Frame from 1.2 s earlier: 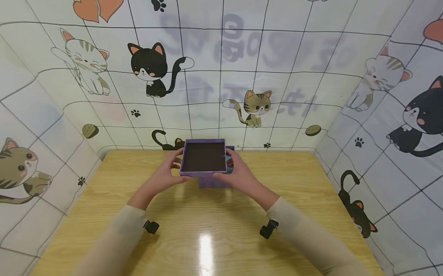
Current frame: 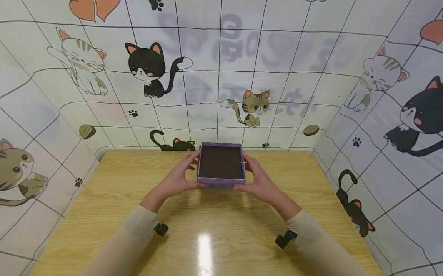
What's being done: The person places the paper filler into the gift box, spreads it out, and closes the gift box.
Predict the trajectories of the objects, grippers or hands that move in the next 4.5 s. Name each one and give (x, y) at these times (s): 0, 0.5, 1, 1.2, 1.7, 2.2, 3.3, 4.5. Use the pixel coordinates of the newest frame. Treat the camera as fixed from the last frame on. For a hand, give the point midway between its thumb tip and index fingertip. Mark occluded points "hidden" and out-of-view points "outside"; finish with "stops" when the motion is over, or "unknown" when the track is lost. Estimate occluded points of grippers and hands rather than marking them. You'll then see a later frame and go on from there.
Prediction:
purple gift box lid with bow: (221, 163) (221, 164) (220, 165) (220, 165) (222, 164) (221, 154) (221, 157) (216, 155)
left hand: (206, 168) (205, 169) (202, 163) (201, 162) (202, 161) (204, 158) (205, 160) (204, 156)
right hand: (240, 170) (243, 168) (243, 166) (243, 165) (244, 162) (243, 158) (239, 162) (230, 158)

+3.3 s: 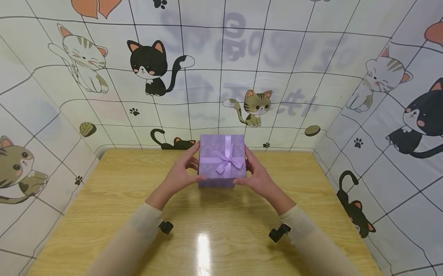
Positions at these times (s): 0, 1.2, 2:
right hand: (241, 161) (231, 157) (231, 162)

